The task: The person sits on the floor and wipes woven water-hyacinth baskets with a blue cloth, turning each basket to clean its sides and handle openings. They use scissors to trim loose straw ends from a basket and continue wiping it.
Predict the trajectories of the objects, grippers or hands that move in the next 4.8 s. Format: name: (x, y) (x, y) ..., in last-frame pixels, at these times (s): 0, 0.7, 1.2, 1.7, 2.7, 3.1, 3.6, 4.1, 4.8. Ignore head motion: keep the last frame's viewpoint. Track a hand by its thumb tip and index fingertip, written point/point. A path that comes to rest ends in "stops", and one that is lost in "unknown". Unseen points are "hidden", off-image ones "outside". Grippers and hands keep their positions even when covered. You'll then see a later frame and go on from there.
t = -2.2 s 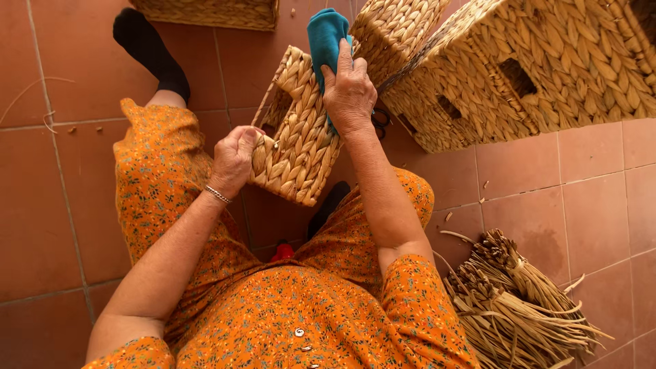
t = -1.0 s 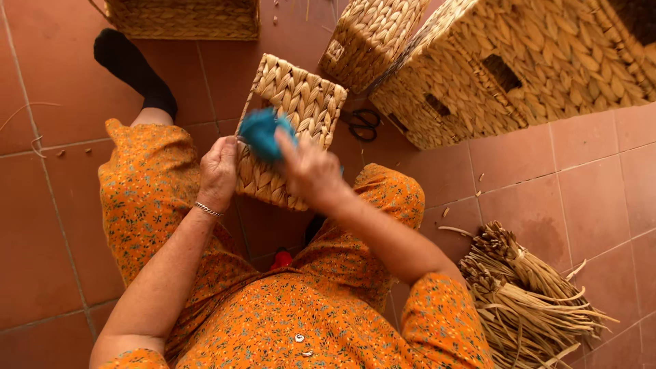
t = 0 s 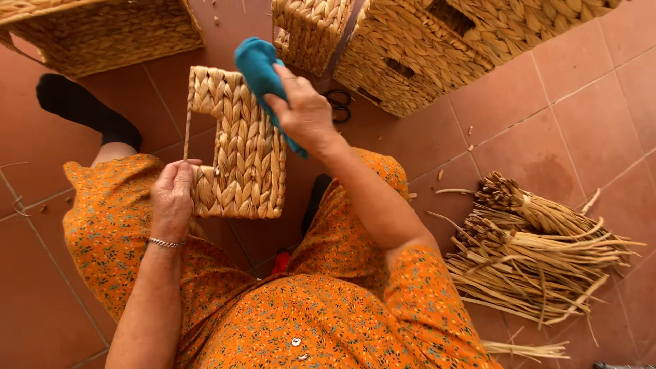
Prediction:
blue cloth: (262, 77) (400, 106) (409, 128) (419, 138) (413, 135) (417, 136) (411, 125) (300, 100) (236, 127)
small woven basket: (238, 144) (235, 150) (235, 150) (235, 150) (235, 150) (235, 150) (235, 150) (235, 150) (248, 112)
medium woven basket: (310, 31) (307, 16) (295, 29) (301, 26) (313, 21) (303, 37) (311, 36) (291, 5) (291, 5)
left hand: (187, 164)/(195, 161) (337, 63)/(303, 0) (319, 57)/outside unknown
right hand: (267, 99)/(278, 65) (409, 107)/(399, 105) (424, 129)/(408, 122) (436, 136)/(415, 133) (433, 129)/(409, 133) (434, 131)/(409, 136) (428, 120)/(406, 121) (309, 116)/(309, 75) (268, 149)/(249, 120)

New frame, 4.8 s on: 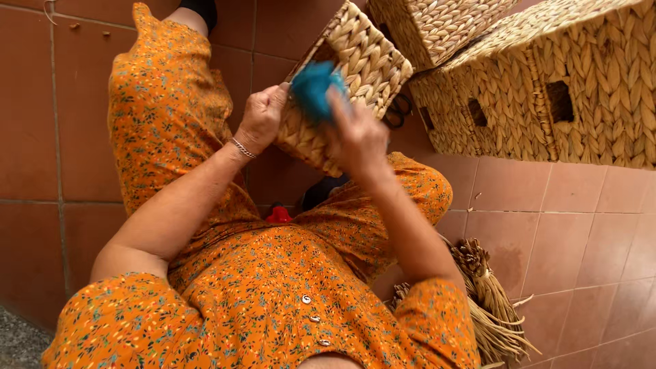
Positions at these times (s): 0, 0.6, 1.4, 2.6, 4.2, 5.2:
blue cloth: (317, 90) (310, 142) (325, 119) (385, 103) (315, 91) (275, 156)
small woven basket: (343, 87) (345, 81) (347, 88) (309, 139) (322, 116) (320, 123)
left hand: (286, 86)/(291, 99) (290, 85)/(298, 104) (292, 91)/(303, 112) (254, 115)/(272, 126) (259, 117)/(259, 131) (255, 116)/(254, 137)
right hand: (328, 124)/(334, 92) (323, 167)/(329, 135) (337, 143)/(349, 112) (394, 100)/(385, 93) (317, 123)/(327, 94) (302, 173)/(289, 152)

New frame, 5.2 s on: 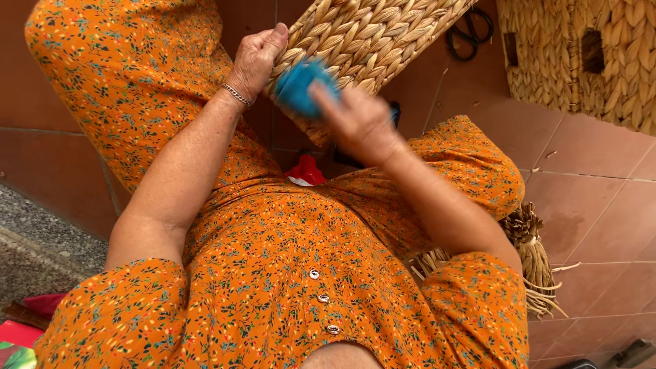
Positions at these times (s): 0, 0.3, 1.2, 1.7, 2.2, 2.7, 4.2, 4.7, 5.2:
blue cloth: (303, 87) (323, 66) (380, 6) outside (394, 20) outside outside (301, 96) (379, 16)
small woven basket: (364, 43) (343, 56) (337, 52) (338, 48) (343, 43) (339, 45) (348, 39) (364, 23) (346, 34)
left hand: (282, 27)/(283, 56) (275, 29)/(276, 57) (266, 24)/(273, 47) (267, 23)/(274, 45) (272, 19)/(273, 48) (263, 18)/(271, 45) (267, 13)/(276, 44) (268, 7)/(269, 43) (273, 16)/(278, 42)

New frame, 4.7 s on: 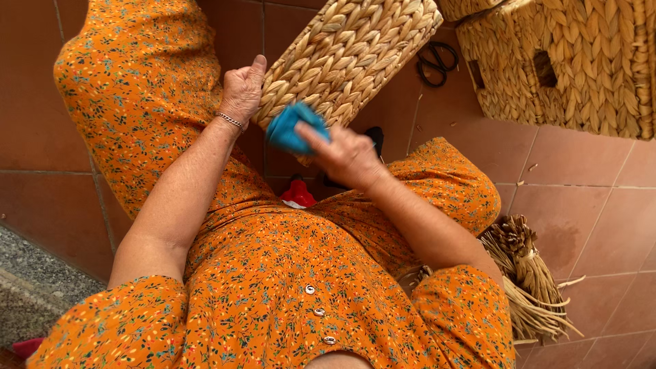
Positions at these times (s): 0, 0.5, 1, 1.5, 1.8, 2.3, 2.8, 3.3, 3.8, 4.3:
blue cloth: (294, 128) (359, 56) (377, 52) (422, 77) (376, 72) (400, 62) (501, 67) (425, 74) (359, 26) (330, 93)
small woven basket: (346, 64) (331, 74) (326, 86) (328, 97) (329, 104) (327, 108) (349, 90) (368, 37) (375, 53) (382, 26)
left hand: (261, 55)/(264, 86) (266, 63)/(272, 84) (313, 24)/(308, 31) (345, 38)/(356, 49) (340, 37)/(352, 57) (344, 31)/(350, 54) outside/(365, 6) (290, 31)/(306, 33) (298, 37)/(306, 57) (295, 28)/(314, 52)
right hand: (316, 151)/(305, 121) (355, 97)/(369, 56) (368, 92)/(388, 51) (409, 85)/(439, 57) (363, 113)/(381, 77) (391, 81)/(419, 49) (503, 68)/(530, 49) (419, 86)/(445, 42) (365, 72)/(382, 26) (332, 133)/(346, 86)

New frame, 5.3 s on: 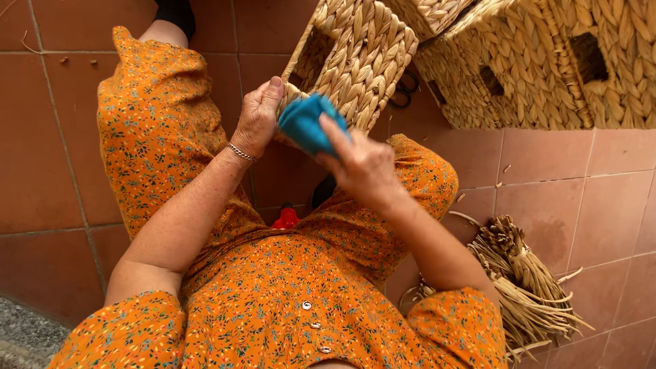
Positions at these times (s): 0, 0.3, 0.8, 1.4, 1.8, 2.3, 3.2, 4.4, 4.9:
blue cloth: (311, 123) (400, 32) (312, 124) (310, 145) (300, 144) (312, 175) (293, 218) (338, 185) (336, 188)
small woven basket: (348, 70) (339, 83) (348, 70) (339, 81) (330, 79) (310, 98) (283, 127) (324, 96) (323, 98)
black-handled scissors: (402, 89) (402, 89) (402, 89) (402, 89) (402, 89) (402, 89) (367, 97) (378, 149) (378, 148)
left hand: (277, 80)/(295, 97) (275, 87)/(292, 104) (274, 84)/(294, 97) (274, 118)/(297, 127) (264, 125)/(284, 128) (261, 127)/(250, 96) (245, 127)/(253, 117) (309, 115)/(306, 98) (306, 117)/(303, 99)
right hand: (324, 153)/(328, 112) (388, 34)/outside (324, 156)/(328, 115) (317, 179)/(321, 137) (308, 180)/(304, 139) (411, 122)/(408, 101) (372, 114)/(374, 106) (382, 191)/(392, 138) (385, 190)/(392, 141)

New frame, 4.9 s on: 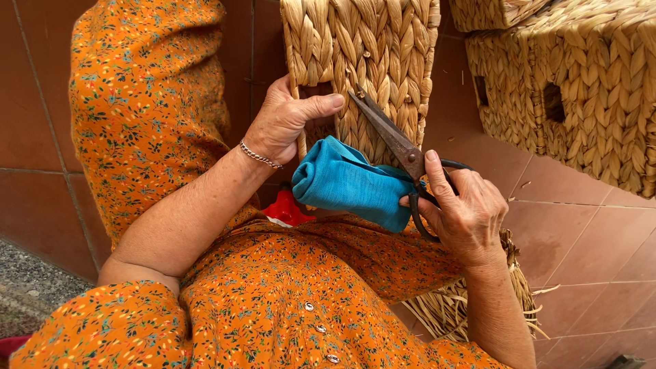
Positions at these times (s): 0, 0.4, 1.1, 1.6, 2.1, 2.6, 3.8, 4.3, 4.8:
black-handled scissors: (411, 160) (408, 171) (409, 155) (406, 162) (406, 151) (405, 153) (430, 169) (460, 154) (422, 178)
left hand: (337, 100)/(337, 75) (338, 99)/(336, 72) (341, 113)/(345, 78) (340, 114)/(344, 80) (341, 116)/(347, 81) (340, 115)/(346, 78) (339, 115)/(345, 80) (324, 82)/(334, 64) (334, 86)/(340, 74)
right hand: (404, 198)/(428, 153) (402, 213)/(421, 164) (415, 194)/(424, 146) (399, 195)/(418, 149) (395, 194)/(419, 133) (395, 192)/(418, 138) (418, 189)/(441, 138) (446, 189)/(480, 150) (434, 218)/(441, 179)

